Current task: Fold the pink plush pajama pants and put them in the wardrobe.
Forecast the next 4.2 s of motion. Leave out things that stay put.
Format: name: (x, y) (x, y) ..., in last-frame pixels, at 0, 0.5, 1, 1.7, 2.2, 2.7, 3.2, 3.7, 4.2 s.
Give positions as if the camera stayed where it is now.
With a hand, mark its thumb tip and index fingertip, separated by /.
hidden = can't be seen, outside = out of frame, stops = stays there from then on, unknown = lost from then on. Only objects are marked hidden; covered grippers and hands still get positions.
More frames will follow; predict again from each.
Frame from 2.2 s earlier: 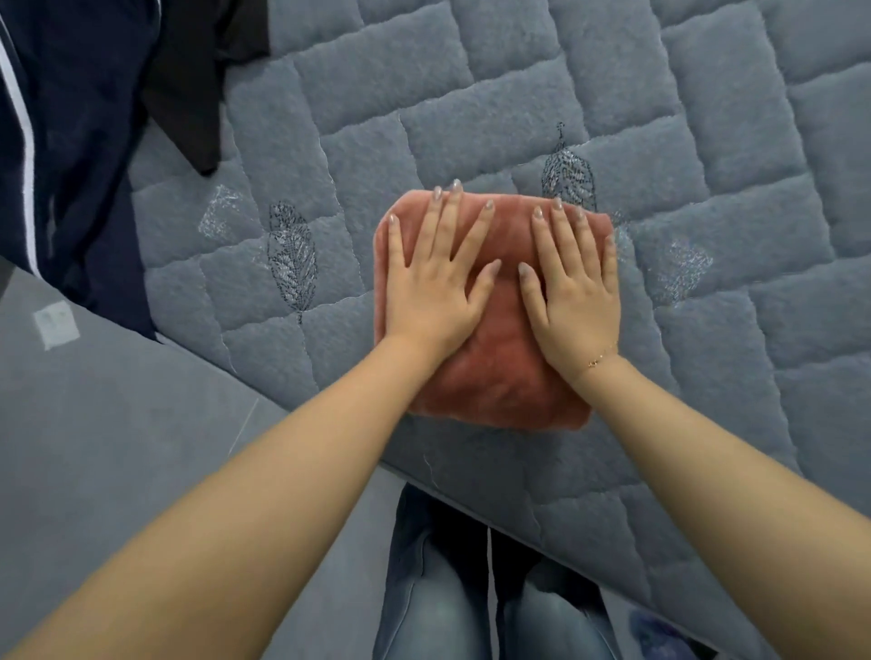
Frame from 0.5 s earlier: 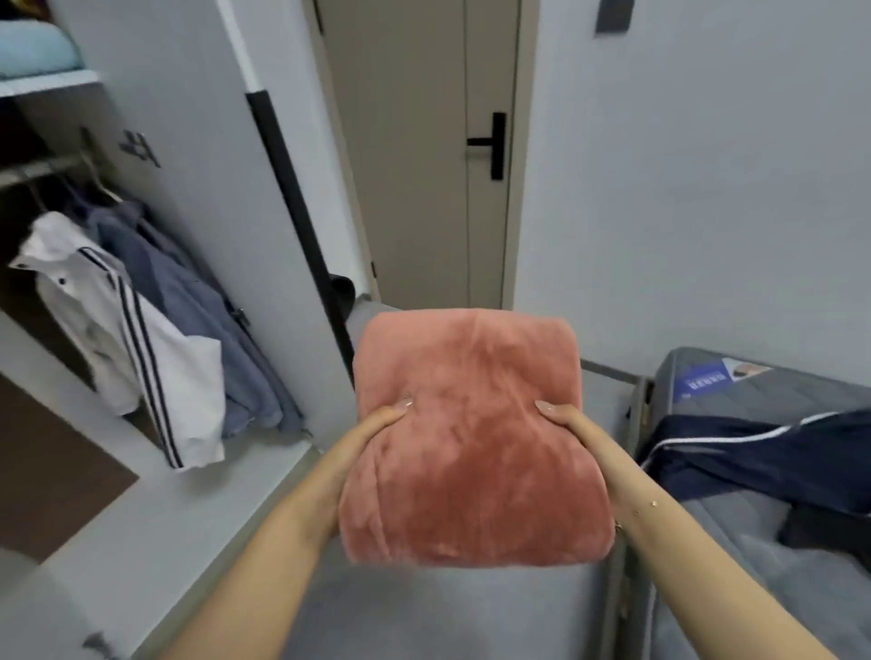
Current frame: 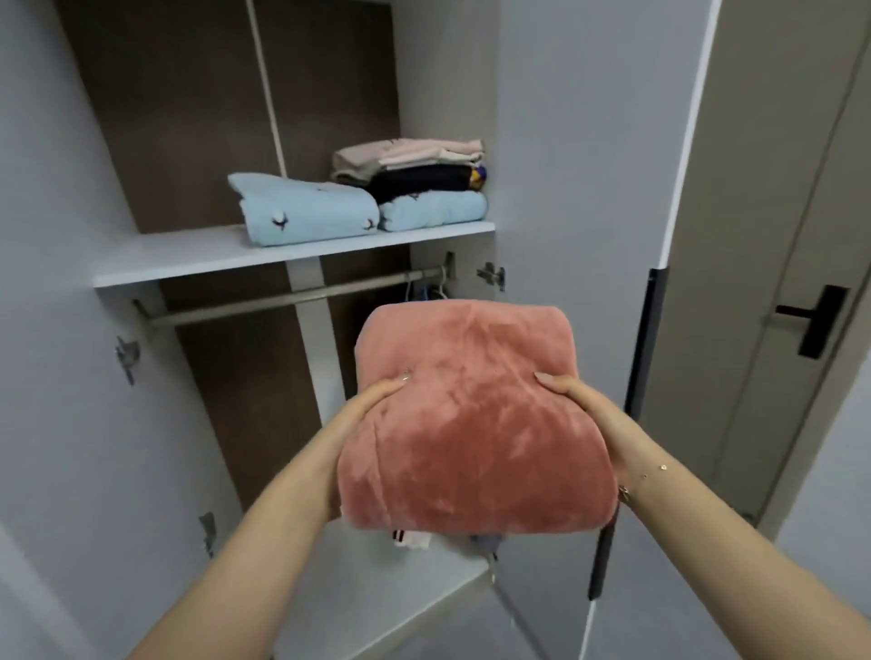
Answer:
pink plush pajama pants: hidden (348, 142) (312, 157) (310, 162) (310, 162) (310, 162) (310, 162) (310, 162) hidden

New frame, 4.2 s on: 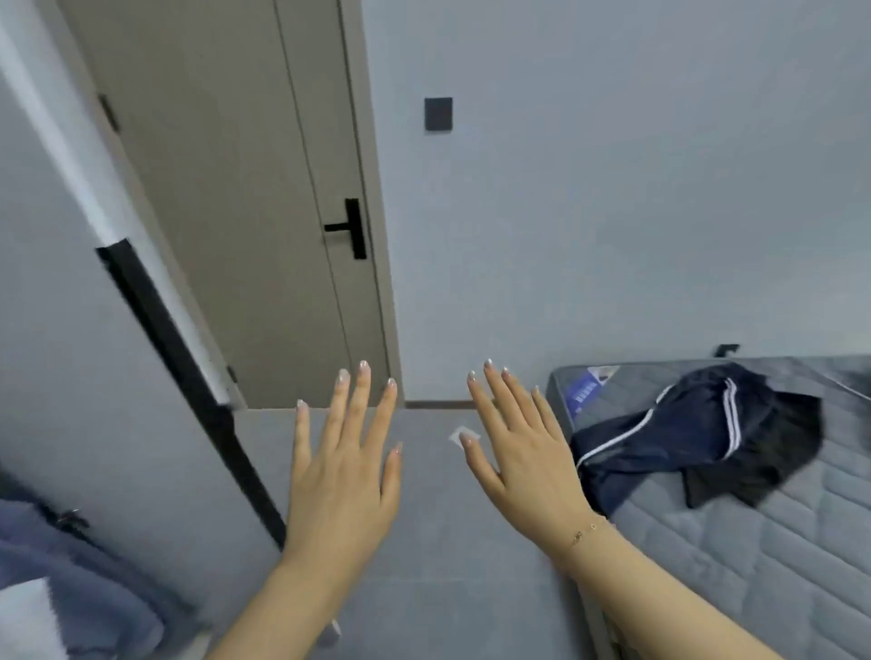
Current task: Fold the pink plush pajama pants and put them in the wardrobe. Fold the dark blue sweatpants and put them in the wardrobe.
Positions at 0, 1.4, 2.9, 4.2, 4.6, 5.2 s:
dark blue sweatpants with white stripes: (670, 429) (680, 433) (688, 531) outside outside outside
left hand: (396, 446)/(385, 387) (666, 409)/(654, 404) (763, 470)/(770, 476) outside outside outside
right hand: (466, 431)/(474, 373) (718, 422)/(743, 415) (789, 544)/(790, 546) unknown

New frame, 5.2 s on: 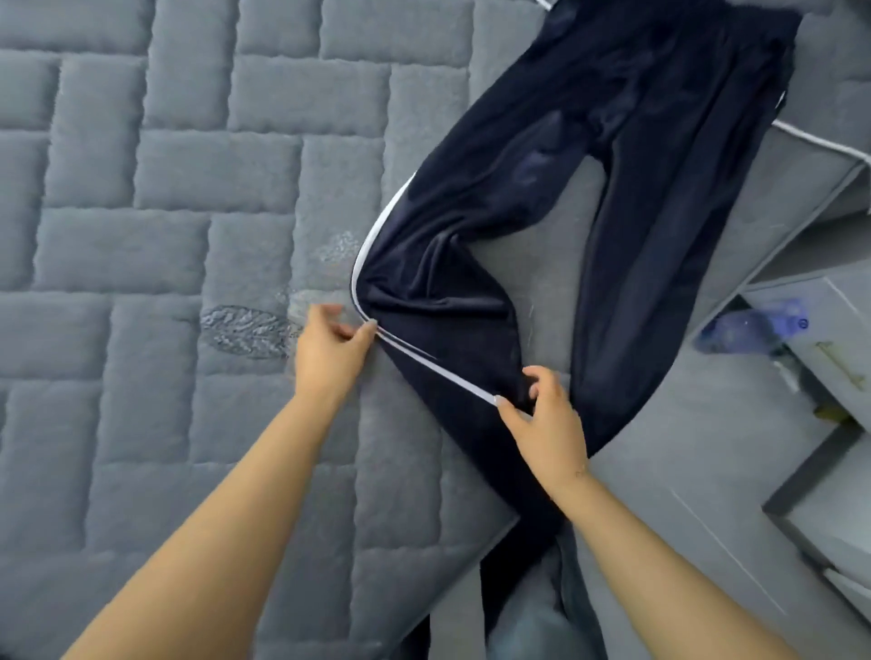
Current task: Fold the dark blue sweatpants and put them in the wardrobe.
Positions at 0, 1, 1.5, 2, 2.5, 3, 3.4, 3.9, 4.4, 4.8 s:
dark blue sweatpants with white stripes: (572, 204) (544, 167) (475, 208) (481, 217) (481, 217) (481, 217) (514, 191) (531, 167) (531, 167) (575, 172)
left hand: (372, 321)/(346, 316) (281, 497)/(280, 494) outside (82, 525)/(18, 516) (357, 315)/(331, 281) (490, 155)/(452, 130) (509, 140)/(473, 111) (541, 160)/(511, 132) (743, 257)/(740, 265) (712, 248)/(717, 249)
right hand: (498, 395)/(523, 372) (430, 393)/(430, 389) (253, 438)/(263, 437) (253, 464)/(263, 462) (465, 269)/(457, 246) (565, 65)/(551, 29) (589, 25)/outside (657, 133)/(643, 99) (766, 186)/(751, 190) (748, 140)/(725, 152)

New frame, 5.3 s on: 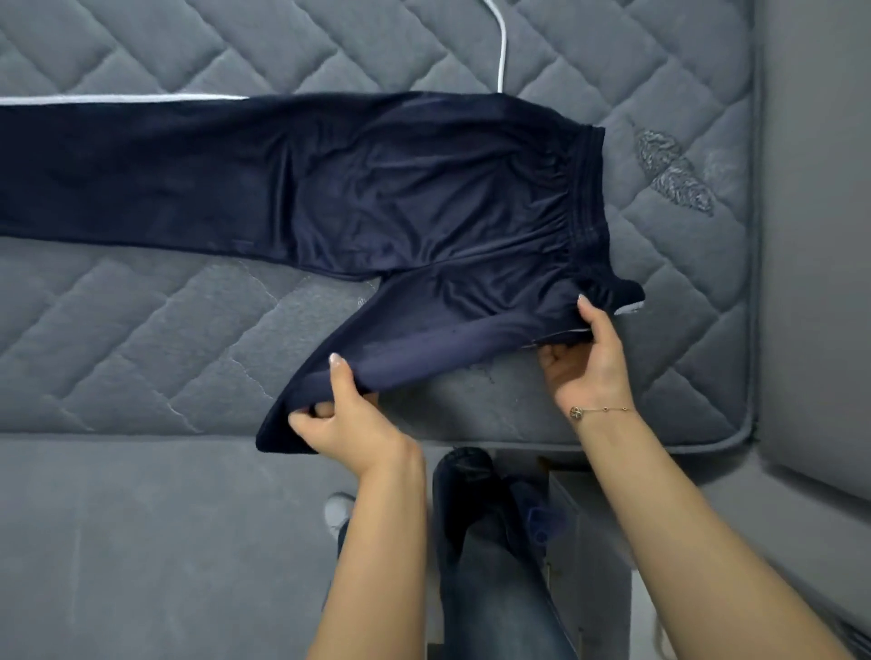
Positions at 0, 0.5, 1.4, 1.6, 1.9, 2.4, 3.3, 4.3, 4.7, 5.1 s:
dark blue sweatpants with white stripes: (367, 225) (360, 198) (273, 221) (227, 222) (192, 197) (153, 175) (88, 163) (105, 157) (62, 155) (185, 150)
left hand: (334, 356)/(312, 375) (314, 113)/(297, 132) (261, 397)/(261, 381) (199, 389)/(208, 374) (179, 374)/(132, 344) (60, 320)/(59, 313) outside outside outside (73, 139)/(64, 114)
right hand: (569, 299)/(564, 292) (533, 101)/(524, 109) (315, 344)/(318, 344) (236, 320)/(236, 322) (90, 246)/(105, 249) (103, 203)/(76, 175) (67, 158)/(82, 157) (29, 117)/(40, 80) (36, 212)/(44, 173) (185, 188)/(196, 158)

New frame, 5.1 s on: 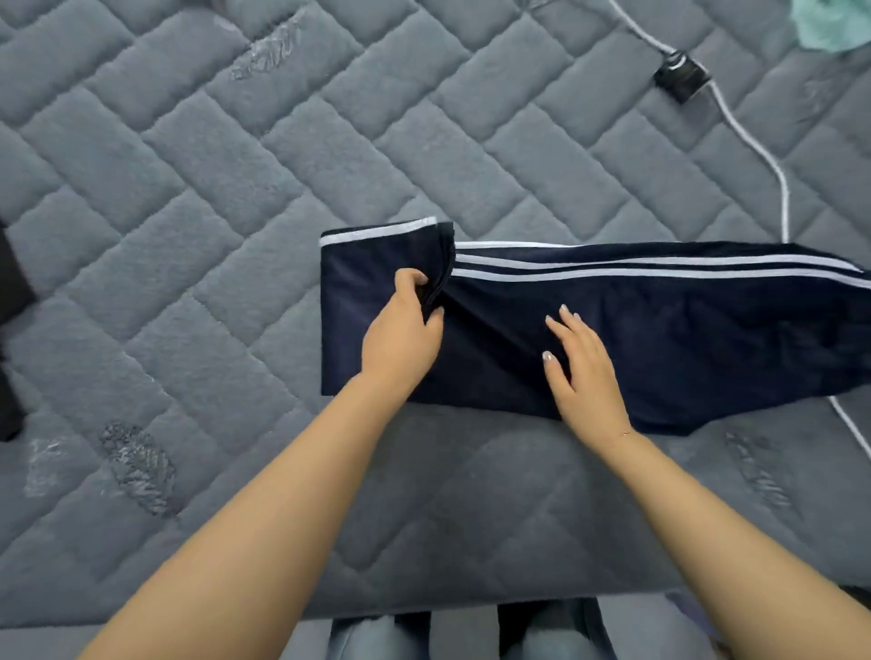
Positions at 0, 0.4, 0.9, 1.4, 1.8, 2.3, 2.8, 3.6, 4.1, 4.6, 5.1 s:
dark blue sweatpants with white stripes: (606, 333) (631, 334) (636, 333) (648, 332) (648, 332) (653, 329) (655, 336) (634, 318) (623, 314) (715, 310) (698, 318)
left hand: (440, 307)/(424, 280) (598, 298)/(590, 262) (579, 262)/(564, 248) (690, 332)/(686, 282) (686, 327)/(677, 286) (690, 393)/(680, 396) (723, 423)/(730, 452) (547, 382)/(510, 400) (474, 326)/(422, 314) (661, 314)/(667, 310) (679, 341)/(672, 314)
right hand: (547, 353)/(545, 317) (747, 291)/(739, 265) (770, 251)/(770, 247) (804, 322)/(802, 286) (804, 311)/(819, 270) (748, 399)/(744, 359) (786, 428)/(772, 415) (717, 349)/(702, 349) (665, 391)/(674, 356) (756, 343)/(701, 342) (733, 342)/(719, 335)

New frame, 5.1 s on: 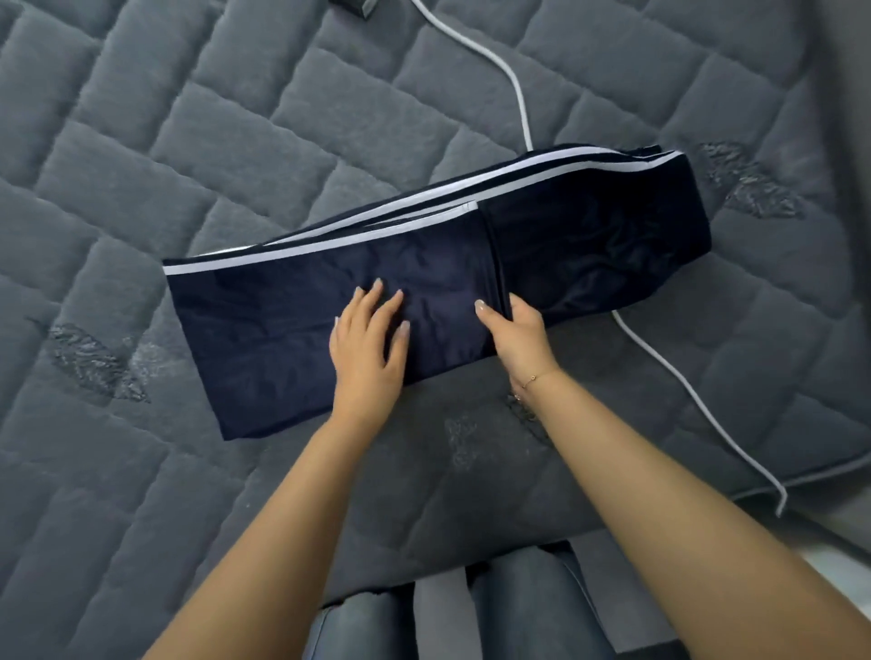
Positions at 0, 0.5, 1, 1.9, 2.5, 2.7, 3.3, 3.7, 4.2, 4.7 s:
dark blue sweatpants with white stripes: (449, 279) (465, 276) (461, 271) (354, 303) (342, 314) (342, 314) (334, 366) (322, 395) outside hidden
left hand: (399, 323)/(395, 291) (540, 299)/(522, 258) (527, 283)/(521, 253) (305, 338)/(264, 314) (271, 389)/(240, 403) (352, 382)/(364, 408) (301, 441)/(290, 432) (276, 442)/(275, 436) outside unknown
right hand: (472, 303)/(468, 295) (653, 243)/(647, 236) (636, 251)/(647, 242) (391, 332)/(389, 279) (360, 306)/(348, 269) (332, 246)/(316, 192) (359, 286)/(384, 293) (337, 365)/(339, 338) outside unknown

